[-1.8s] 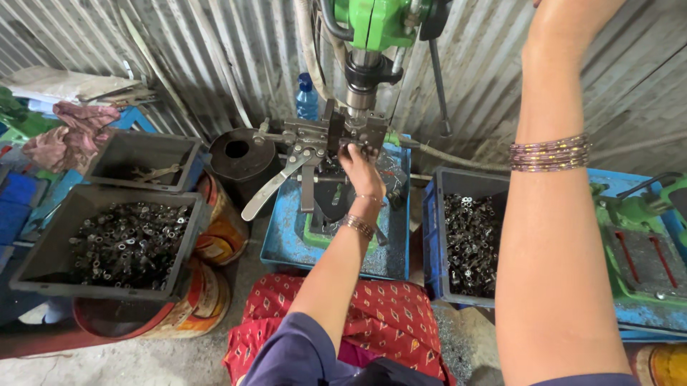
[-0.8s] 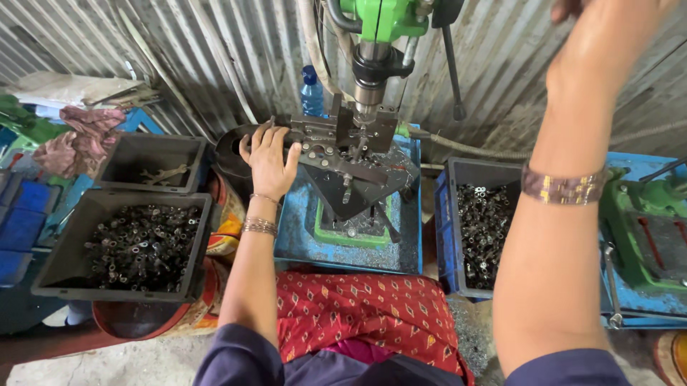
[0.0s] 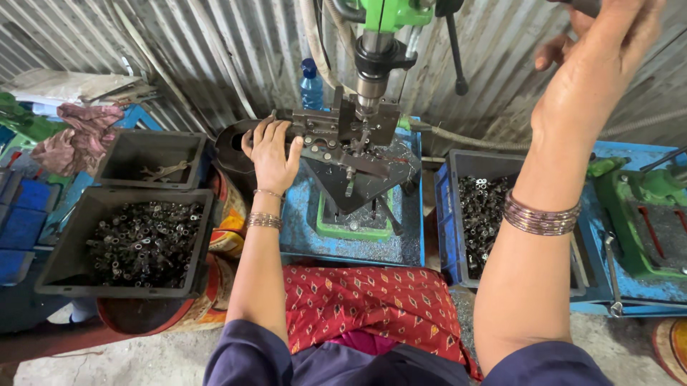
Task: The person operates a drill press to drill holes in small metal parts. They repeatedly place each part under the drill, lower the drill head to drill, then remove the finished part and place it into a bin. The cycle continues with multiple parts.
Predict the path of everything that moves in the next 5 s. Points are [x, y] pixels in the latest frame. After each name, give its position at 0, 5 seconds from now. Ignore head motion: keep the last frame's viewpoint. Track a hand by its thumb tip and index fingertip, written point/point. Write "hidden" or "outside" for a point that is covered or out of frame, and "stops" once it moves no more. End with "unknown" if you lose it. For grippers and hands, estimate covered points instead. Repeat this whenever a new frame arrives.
silver toggle clamp lever: [281, 148] [280, 186]
left hand: [301, 138]/[288, 124] [375, 134]/[392, 141]

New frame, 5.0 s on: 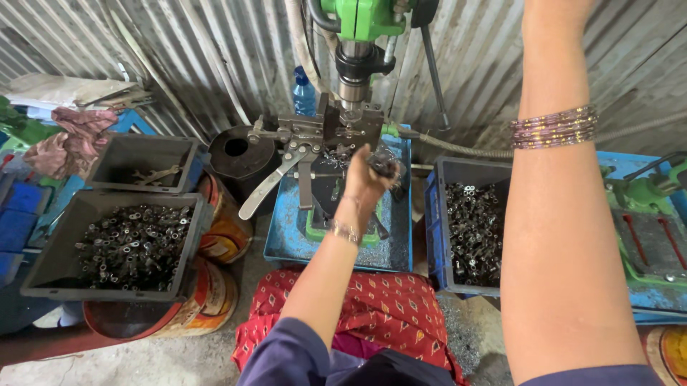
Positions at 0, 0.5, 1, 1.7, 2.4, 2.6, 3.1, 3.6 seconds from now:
black three-spoke drill feed handle: hidden hidden [424, 11] [422, 8] [423, 3] [423, 3] [427, 1] outside
silver toggle clamp lever: [266, 189] [257, 199] [261, 151] stops
handful of small dark metal parts: [382, 164] [267, 159] [237, 115] [255, 120] stops
left hand: [360, 139]/[377, 146] [280, 156]/[268, 144] [244, 105]/[232, 102] [261, 115]/[255, 115] stops

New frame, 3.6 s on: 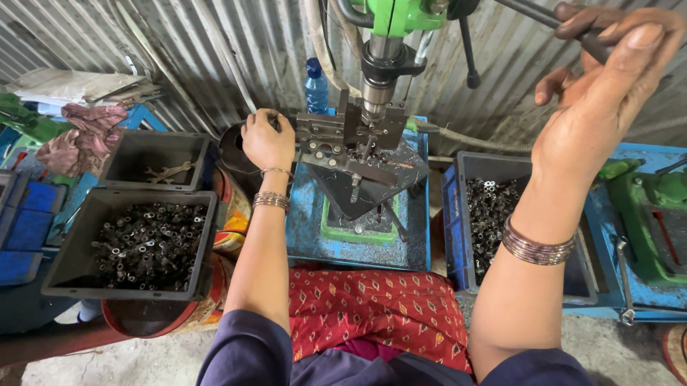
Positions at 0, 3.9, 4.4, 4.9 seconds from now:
silver toggle clamp lever: [277, 150] [284, 194] [284, 194] [277, 151]
handful of small dark metal parts: [274, 121] [390, 158] [326, 195] [243, 109]
left hand: [279, 116]/[275, 116] [368, 135]/[369, 130] [339, 183]/[316, 168] [250, 111]/[232, 99]

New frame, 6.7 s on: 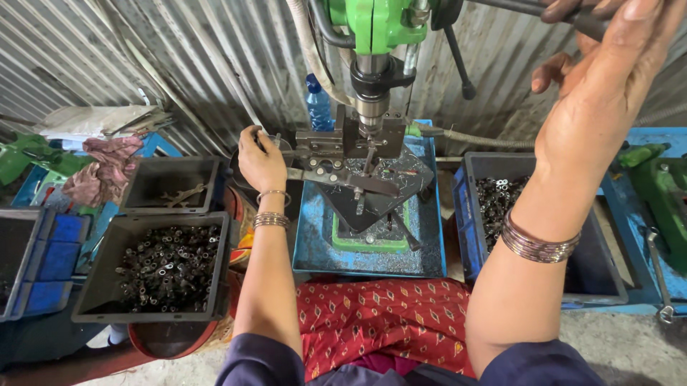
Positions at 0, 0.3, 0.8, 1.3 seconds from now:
black three-spoke drill feed handle: [449, 11] [449, 8] [449, 5] outside
right hand: [629, 37]/outside [632, 46]/[603, 28] [635, 52]/[605, 34] [636, 46]/[601, 42]

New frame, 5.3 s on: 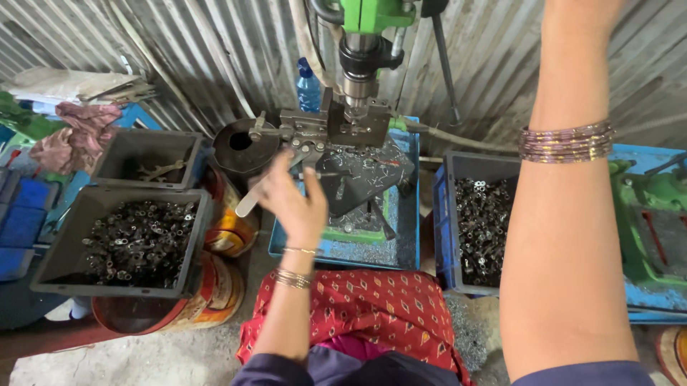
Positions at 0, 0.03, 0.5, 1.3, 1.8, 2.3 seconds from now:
silver toggle clamp lever: [255, 195] [256, 194] [273, 148] stops
left hand: [312, 170]/[289, 153] [300, 167]/[271, 150] [295, 136]/[277, 122] stops

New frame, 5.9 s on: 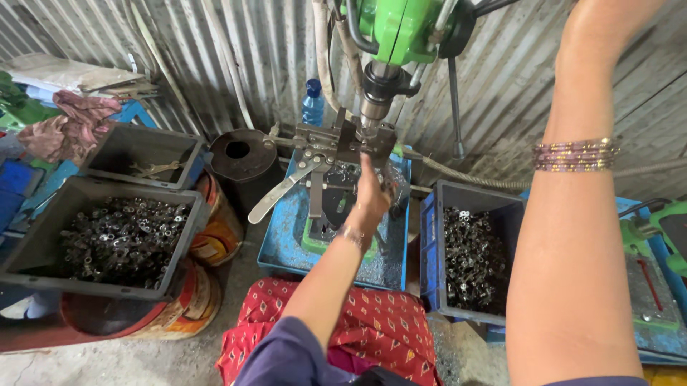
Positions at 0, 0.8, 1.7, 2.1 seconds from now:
silver toggle clamp lever: [276, 195] [276, 158] stops
left hand: [367, 149]/[380, 156] [264, 111]/[250, 102] [263, 112]/[254, 105] [263, 112]/[256, 106]
right hand: outside [645, 12]/[616, 13] [631, 64]/[599, 70] [622, 73]/[593, 72]

